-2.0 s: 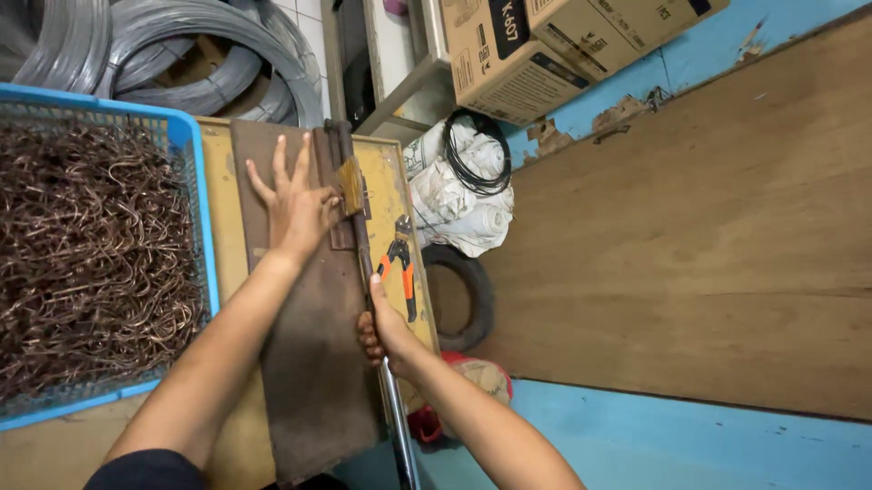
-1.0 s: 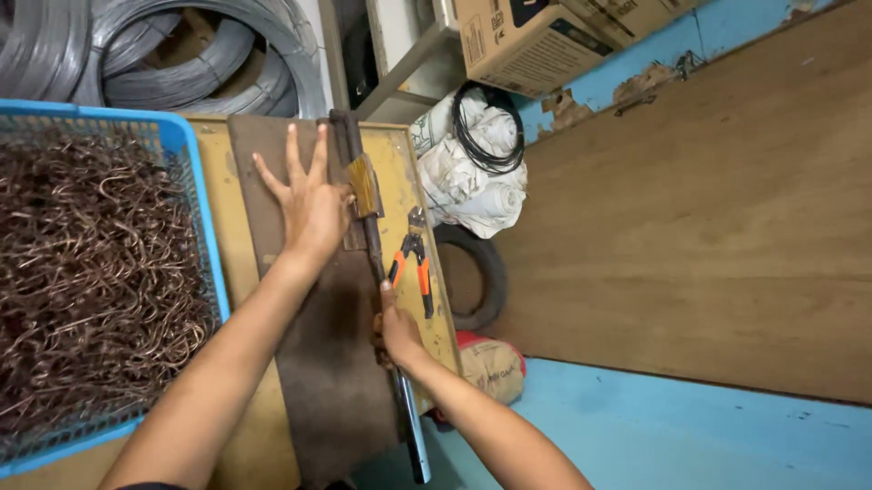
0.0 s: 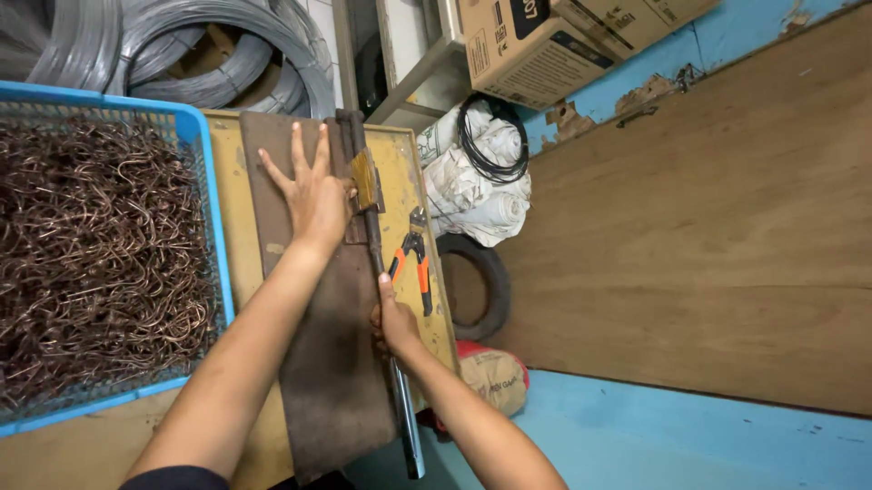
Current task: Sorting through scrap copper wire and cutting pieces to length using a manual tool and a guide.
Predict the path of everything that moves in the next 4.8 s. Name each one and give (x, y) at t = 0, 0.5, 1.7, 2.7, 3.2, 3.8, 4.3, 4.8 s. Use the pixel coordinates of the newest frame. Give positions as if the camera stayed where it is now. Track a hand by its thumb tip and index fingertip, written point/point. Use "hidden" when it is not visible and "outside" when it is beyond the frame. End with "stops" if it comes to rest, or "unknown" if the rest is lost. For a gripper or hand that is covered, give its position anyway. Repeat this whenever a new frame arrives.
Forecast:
metal press lever with chrome handle: (383, 291) (384, 299) (400, 288) (364, 287) stops
short copper wire piece: (353, 192) (352, 195) (344, 240) (119, 219) (120, 184) hidden hidden hidden
left hand: (356, 188)/(353, 184) (351, 196)/(350, 190) (331, 240)/(329, 236) (97, 232)/(85, 223) (78, 195)/(72, 186) outside outside outside
right hand: (386, 279)/(370, 328) (370, 306)/(385, 309) (392, 297)/(410, 296) (147, 213)/(145, 190) (153, 178)/(172, 186) outside outside outside

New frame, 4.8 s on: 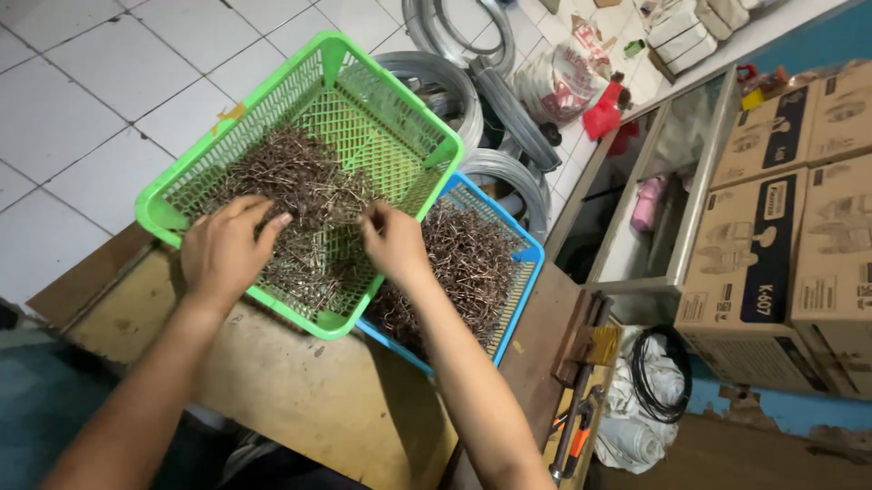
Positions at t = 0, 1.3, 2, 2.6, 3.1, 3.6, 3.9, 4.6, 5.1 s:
metal press lever with chrome handle: (570, 425) (570, 425) (573, 447) (610, 452) (643, 457) (622, 449) (604, 449) (587, 451) (592, 445)
short copper wire piece: (357, 219) (446, 271) (591, 333) (576, 334) (575, 346) (587, 347) stops
left hand: (278, 226)/(270, 208) (429, 269)/(434, 264) (576, 326)/(575, 321) (562, 329)/(560, 323) (566, 343)/(564, 338) (584, 346)/(582, 345) stops
right hand: (362, 225)/(363, 226) (467, 272)/(459, 273) (569, 436)/(577, 440) (595, 460)/(606, 470) (629, 464)/(636, 468) (607, 465)/(615, 469) (586, 462)/(596, 466) (615, 431)/(546, 429) (604, 423)/(574, 459)

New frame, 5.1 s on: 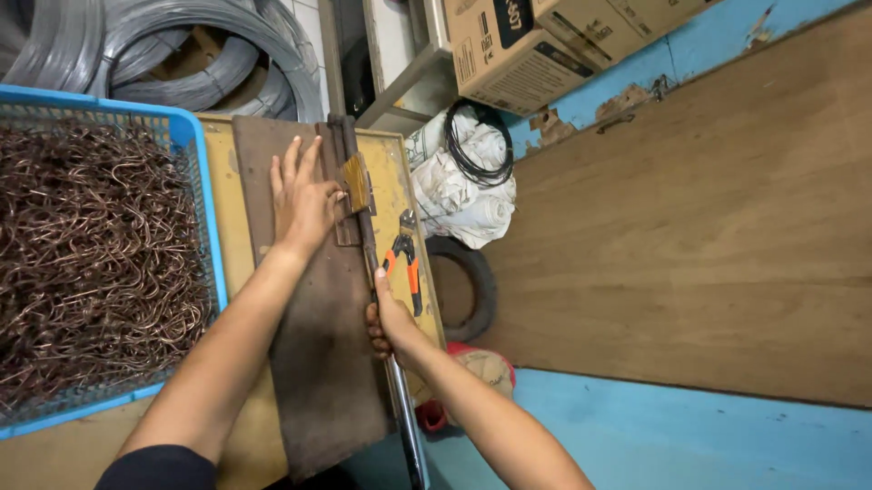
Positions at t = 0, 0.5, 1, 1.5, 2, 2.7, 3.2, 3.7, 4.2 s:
metal press lever with chrome handle: (379, 299) (376, 295) (370, 293) (370, 293) (369, 292) (366, 294) (373, 303) (394, 289) (392, 287)
short copper wire piece: (342, 195) (347, 197) (341, 197) (341, 196) (338, 196) (335, 197) (335, 202) (336, 214) (341, 223)
left hand: (341, 195)/(341, 195) (348, 200)/(344, 198) (342, 196)/(342, 189) (338, 191)/(337, 188) (341, 196)/(339, 188) (339, 200)/(335, 190) (335, 202)/(334, 197) (332, 217)/(332, 209) (328, 226)/(328, 219)
right hand: (384, 269)/(376, 321) (375, 275)/(363, 320) (366, 274)/(352, 326) (367, 278)/(351, 327) (369, 276)/(355, 330) (368, 283)/(359, 299) (365, 298)/(379, 302) (381, 278)/(398, 284) (379, 278)/(396, 281)

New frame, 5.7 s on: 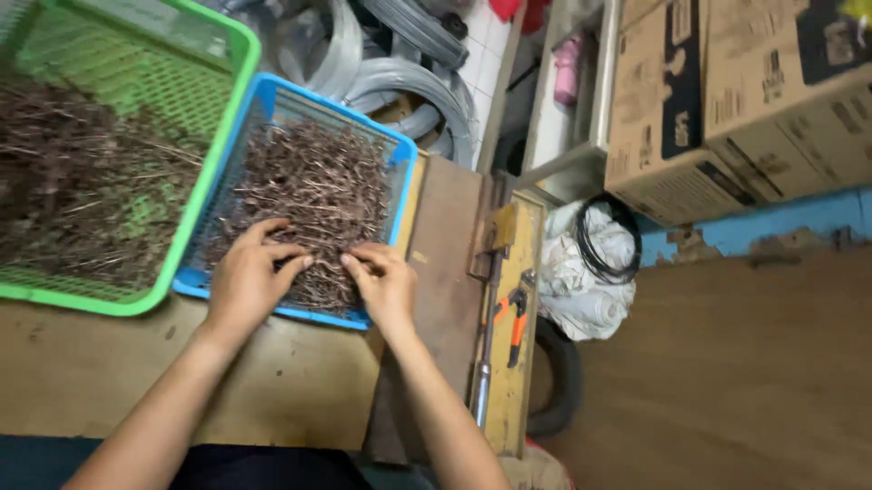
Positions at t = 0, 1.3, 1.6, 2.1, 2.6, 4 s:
metal press lever with chrome handle: (489, 323) (489, 323) (489, 323) (489, 323) (489, 323) (503, 344)
short copper wire piece: hidden hidden hidden (153, 161) (218, 162) (479, 241)
left hand: (306, 268)/(305, 260) (134, 221)/(71, 163) (134, 211)/(64, 148) (139, 188)/(94, 147) (201, 174)/(203, 165) (461, 240)/(465, 233)
right hand: (343, 259)/(351, 250) (143, 182)/(152, 185) (150, 189)/(152, 178) (165, 167)/(169, 155) (234, 167)/(239, 174) (495, 346)/(509, 353)

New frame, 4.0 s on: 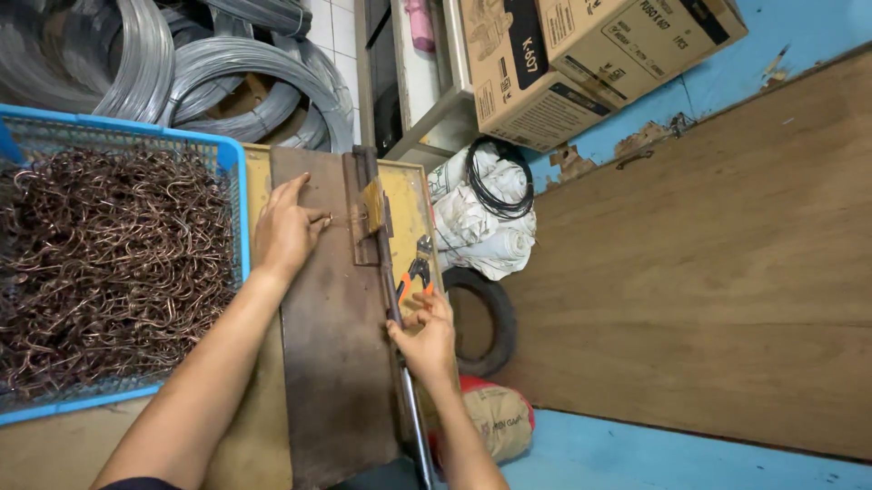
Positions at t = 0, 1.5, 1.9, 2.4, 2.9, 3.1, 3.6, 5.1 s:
short copper wire piece: (346, 220) (363, 219) stops
left hand: (326, 225)/(329, 217) (363, 221)/(362, 219) (360, 213)/(362, 211) (362, 213)/(361, 211) (357, 219)/(365, 215) (355, 222)/(364, 215) (365, 223)/(368, 219) (363, 221)/(360, 213)
right hand: (388, 326)/(404, 327) (387, 328)/(401, 325) (402, 310)/(374, 323) (403, 284)/(391, 337) (392, 295)/(376, 343) (393, 293)/(378, 339) (397, 298)/(382, 343) (386, 306)/(387, 318)

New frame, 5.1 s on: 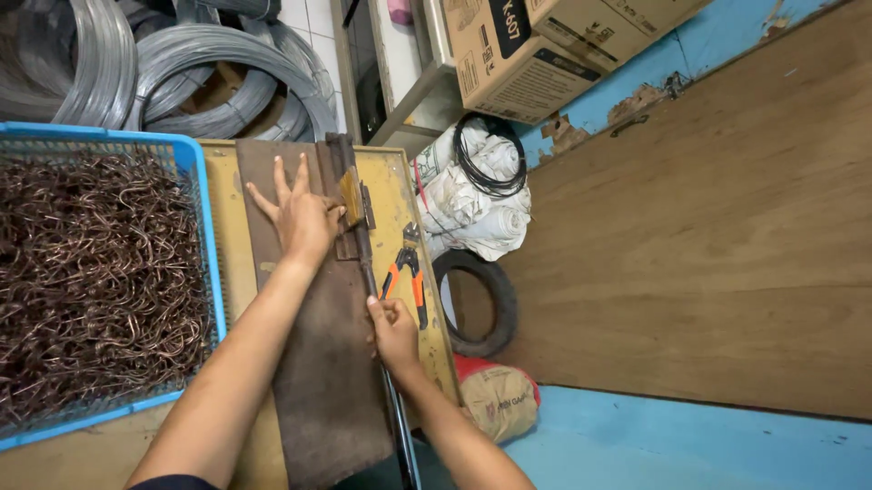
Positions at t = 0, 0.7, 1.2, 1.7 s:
metal press lever with chrome handle: (375, 308) (376, 310) (390, 293) (374, 312)
short copper wire piece: (342, 210) (339, 218) (347, 240) (338, 258)
left hand: (341, 213)/(337, 205) (337, 220)/(338, 212) (337, 244)/(334, 237) (321, 259)/(318, 250)
right hand: (372, 299)/(375, 311) (370, 310)/(386, 314) (378, 295)/(395, 293) (363, 312)/(381, 312)

